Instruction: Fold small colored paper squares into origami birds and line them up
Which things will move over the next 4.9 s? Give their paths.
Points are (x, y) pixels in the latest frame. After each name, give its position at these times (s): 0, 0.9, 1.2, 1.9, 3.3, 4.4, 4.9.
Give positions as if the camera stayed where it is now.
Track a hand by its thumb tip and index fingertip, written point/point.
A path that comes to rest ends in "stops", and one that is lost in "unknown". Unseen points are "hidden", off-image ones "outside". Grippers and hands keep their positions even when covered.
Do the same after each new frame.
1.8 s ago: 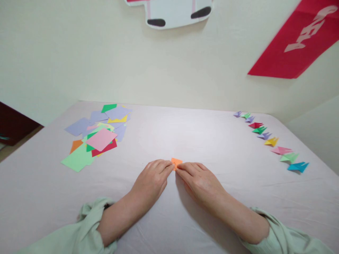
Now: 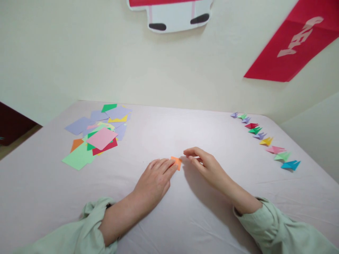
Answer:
small folded orange origami paper: (177, 163) (176, 163) (175, 163) (175, 164) (180, 152) stops
left hand: (166, 177)/(179, 167) (171, 171)/(176, 166) (171, 171)/(176, 166) (175, 173)/(177, 166) (174, 162)/(181, 156) (174, 164)/(180, 157) (175, 166)/(180, 157)
right hand: (190, 158)/(183, 156) (181, 154)/(178, 153) (180, 156)/(176, 155) (180, 148)/(176, 150) (185, 150)/(181, 143) (185, 151)/(185, 154) (184, 151)/(184, 153)

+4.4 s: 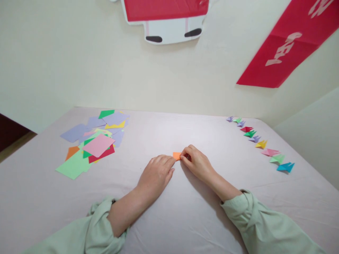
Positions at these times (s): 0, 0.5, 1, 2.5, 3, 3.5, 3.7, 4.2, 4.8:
small folded orange origami paper: (177, 157) (177, 156) (177, 156) (178, 156) (177, 156) (173, 158) (169, 161) stops
left hand: (173, 169)/(178, 162) (173, 172)/(178, 162) (173, 172)/(177, 163) (174, 174)/(177, 162) (171, 174)/(176, 163) (167, 164)/(173, 156) (164, 161)/(172, 155) (165, 163)/(170, 156) (162, 163)/(171, 158)
right hand: (183, 156)/(183, 159) (183, 156)/(182, 158) (183, 156)/(182, 158) (185, 166)/(179, 162) (188, 163)/(181, 158) (183, 166)/(176, 158) (179, 167)/(171, 159) (181, 168)/(173, 163) (179, 168)/(171, 162)

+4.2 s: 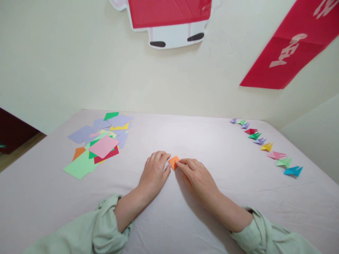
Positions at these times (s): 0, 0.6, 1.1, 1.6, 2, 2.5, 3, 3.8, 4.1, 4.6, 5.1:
left hand: (168, 165)/(173, 158) (165, 165)/(173, 160) (168, 162)/(176, 162) (172, 166)/(175, 169) (171, 164)/(171, 167) (172, 163)/(172, 166) (172, 163)/(172, 166) (172, 163)/(171, 166) (172, 163)/(172, 166) (167, 175)/(176, 170) (164, 177)/(174, 167)
right hand: (184, 171)/(176, 165) (181, 171)/(174, 164) (183, 171)/(172, 165) (181, 172)/(174, 168) (182, 173)/(175, 171) (182, 171)/(175, 167) (182, 175)/(175, 172) stops

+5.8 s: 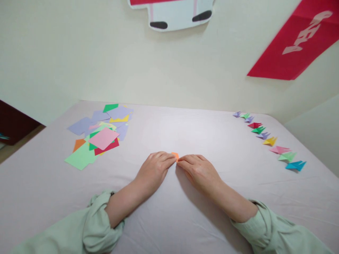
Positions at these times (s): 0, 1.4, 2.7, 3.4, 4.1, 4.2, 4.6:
small folded orange origami paper: (175, 157) (175, 158) (178, 152) (180, 153) (177, 140) (177, 141) (175, 143)
left hand: (171, 164)/(179, 161) (170, 159)/(177, 152) (178, 154)/(178, 146) (179, 156)/(180, 150) (178, 140)/(179, 144) (178, 140)/(178, 146) (175, 141)/(174, 148)
right hand: (183, 167)/(178, 167) (189, 167)/(180, 167) (184, 145)/(179, 146) (184, 150)/(180, 149) (180, 139)/(180, 141) (181, 139)/(179, 141) (181, 141)/(177, 142)

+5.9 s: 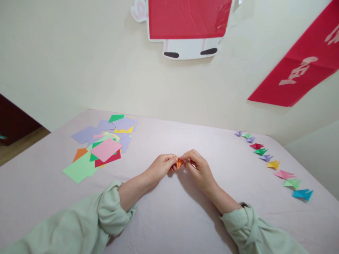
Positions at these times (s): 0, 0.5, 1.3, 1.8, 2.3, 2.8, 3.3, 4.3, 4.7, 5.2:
left hand: (180, 160)/(179, 169) (180, 158)/(179, 169) (182, 161)/(181, 166) (183, 162)/(180, 168) (183, 162)/(181, 168) (183, 162)/(180, 168) (179, 159)/(180, 159) (179, 158)/(177, 160) (179, 158)/(177, 159) (182, 163)/(178, 162)
right hand: (185, 161)/(179, 162) (186, 160)/(183, 161) (183, 159)/(185, 164) (182, 161)/(185, 166) (182, 162)/(185, 165) (183, 160)/(184, 165) (184, 158)/(186, 163) stops

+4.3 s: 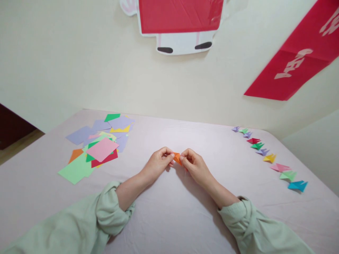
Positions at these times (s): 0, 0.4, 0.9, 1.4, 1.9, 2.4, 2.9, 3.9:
right hand: (180, 157)/(182, 160) (182, 161)/(179, 157) (180, 160)/(181, 158) (184, 157)/(180, 153) (183, 159)/(177, 154) (183, 159)/(178, 153) stops

